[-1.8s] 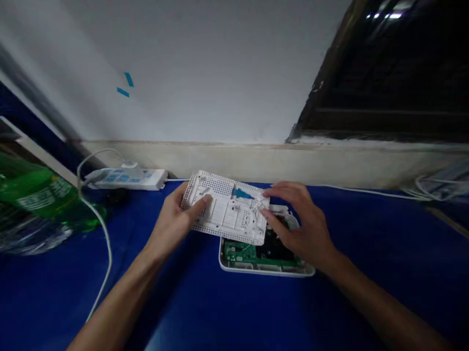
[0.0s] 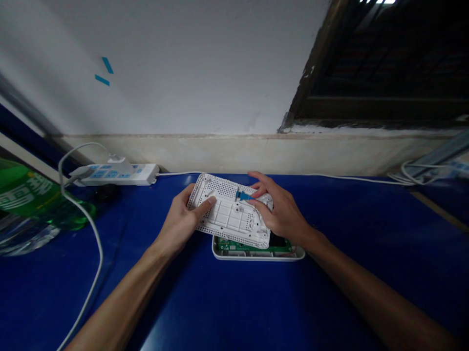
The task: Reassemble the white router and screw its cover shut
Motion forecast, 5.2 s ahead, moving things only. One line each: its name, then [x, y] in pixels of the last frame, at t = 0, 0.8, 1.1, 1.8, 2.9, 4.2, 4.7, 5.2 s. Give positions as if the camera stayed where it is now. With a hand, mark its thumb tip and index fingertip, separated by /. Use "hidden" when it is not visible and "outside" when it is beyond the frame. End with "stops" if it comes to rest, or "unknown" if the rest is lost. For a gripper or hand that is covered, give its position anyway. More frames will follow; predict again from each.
white perforated router cover: [230, 210] [230, 191] [295, 195] [344, 222] [355, 220] stops
white router base shell: [258, 239] [258, 239] [258, 239] [252, 228] [255, 230] [257, 231] stops
clear-handled screwdriver with red collar: hidden hidden hidden hidden [294, 225] [317, 236] [340, 271] [301, 241]
left hand: [220, 197]/[215, 187] [217, 184]/[211, 174] [278, 184]/[268, 171] [316, 231]/[311, 215] [263, 266]/[267, 216] [266, 269]/[262, 216] [266, 269]/[262, 217] [268, 266]/[261, 215]
right hand: [252, 200]/[248, 174] [292, 228]/[284, 204] [332, 181]/[323, 170] [364, 202]/[356, 201] [296, 229]/[291, 217] [303, 233]/[305, 240] [319, 238]/[328, 253] [290, 212]/[294, 220]

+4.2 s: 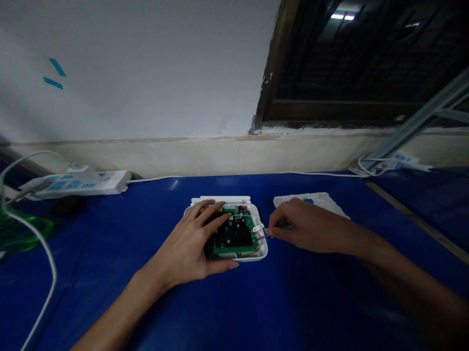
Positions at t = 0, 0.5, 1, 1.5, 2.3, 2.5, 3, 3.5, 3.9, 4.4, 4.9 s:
white router base shell: [226, 231] [225, 231] [225, 231] [219, 232] [218, 235] [213, 240] stops
green circuit board: [229, 231] [229, 231] [229, 231] [218, 234] [218, 226] [217, 222] [212, 218] [213, 219] [211, 217] [213, 232] [214, 234]
clear-handled screwdriver with red collar: [282, 230] [300, 261] [271, 237] hidden hidden hidden hidden hidden hidden hidden hidden
left hand: [235, 268]/[233, 216] [235, 268]/[233, 217] [236, 265]/[232, 215] [194, 213]/[203, 210] [192, 239]/[201, 214] [195, 233]/[192, 198] [186, 218]/[187, 177] [192, 218]/[197, 193] [192, 214]/[196, 194] [186, 230]/[190, 221] [182, 233]/[184, 243]
right hand: [270, 229]/[272, 235] [282, 232]/[292, 246] [261, 210]/[265, 217] [241, 216]/[241, 215] [242, 209]/[241, 211] [241, 210]/[240, 213] [244, 203]/[245, 204] [244, 216]/[243, 196] [243, 230]/[242, 193] [245, 238]/[235, 225] [248, 235]/[234, 208]

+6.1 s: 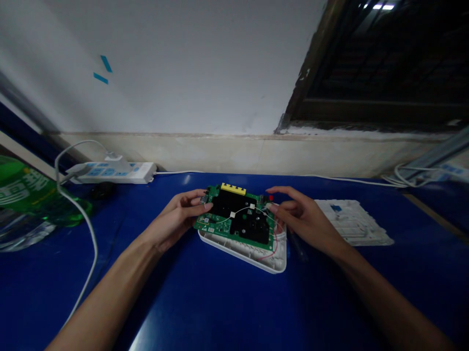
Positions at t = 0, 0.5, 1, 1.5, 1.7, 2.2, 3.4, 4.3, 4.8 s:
white router base shell: [244, 240] [244, 240] [244, 240] [244, 240] [250, 229] [251, 229] [255, 234] stops
green circuit board: [237, 217] [238, 225] [239, 221] [242, 229] [241, 226] [247, 229] [249, 234] stops
left hand: [215, 207]/[214, 196] [217, 217]/[213, 202] [220, 209]/[221, 199] [225, 220]/[226, 202] [221, 208]/[214, 185] [224, 248]/[232, 197] [227, 244]/[234, 208] [222, 244]/[227, 212] [220, 249]/[219, 217]
right hand: [269, 208]/[266, 193] [267, 211]/[262, 203] [263, 214]/[267, 209] [267, 219]/[265, 220] [267, 216]/[266, 220] [270, 214]/[267, 217] [274, 218]/[272, 222] stops

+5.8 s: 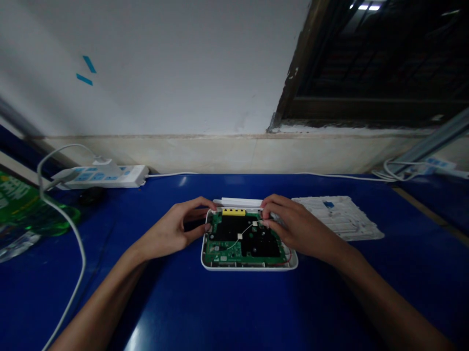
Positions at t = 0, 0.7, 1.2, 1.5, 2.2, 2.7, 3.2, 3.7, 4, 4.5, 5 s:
left hand: [214, 226]/[219, 213] [215, 231]/[218, 215] [213, 245]/[221, 216] [209, 243]/[222, 218] [210, 235]/[218, 215] [214, 233]/[214, 215] [208, 233]/[217, 219] [207, 232]/[218, 215] [210, 232]/[217, 217] [211, 228]/[216, 215] [207, 233]/[213, 219]

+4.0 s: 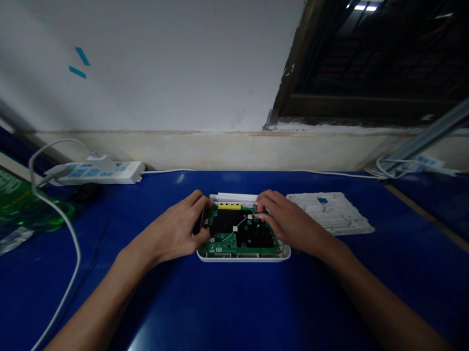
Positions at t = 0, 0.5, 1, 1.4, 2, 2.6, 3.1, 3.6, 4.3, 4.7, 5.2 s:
left hand: [206, 227]/[214, 212] [207, 223]/[213, 211] [203, 228]/[210, 214] [203, 229]/[211, 212] [203, 231]/[209, 216] [202, 230]/[210, 215] [206, 227]/[216, 202] [204, 217]/[209, 207] [201, 227]/[210, 211] [199, 221]/[206, 211] [198, 221]/[210, 212]

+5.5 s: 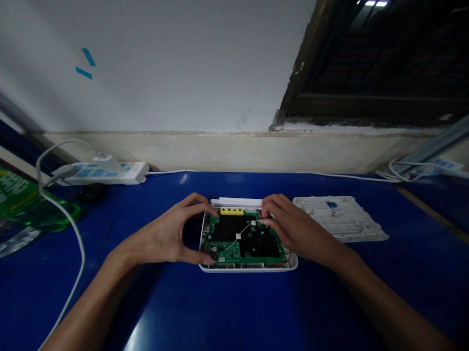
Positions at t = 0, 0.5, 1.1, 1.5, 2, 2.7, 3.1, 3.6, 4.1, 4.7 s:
white perforated router cover: [341, 218] [341, 218] [341, 218] [341, 218] [341, 218] [341, 218] [341, 218] [341, 218] [340, 220] [286, 201]
white router base shell: [248, 237] [247, 238] [248, 239] [246, 239] [245, 239] [246, 239] [246, 239] [243, 236] [247, 235] [260, 246]
left hand: [211, 260]/[221, 217] [198, 263]/[221, 216] [213, 261]/[221, 217] [215, 258]/[222, 214] [219, 252]/[225, 210] [223, 267]/[231, 211] [221, 262]/[228, 210] [219, 246]/[238, 207] [297, 234]/[300, 223] [268, 194]/[260, 182]
right hand: [266, 217]/[265, 221] [267, 216]/[267, 222] [267, 220]/[267, 223] [265, 223]/[265, 223] [268, 221]/[264, 223] [268, 220]/[268, 217] [265, 220]/[266, 218] [291, 195]/[290, 195] [334, 219]/[333, 218] [294, 201]/[294, 196]

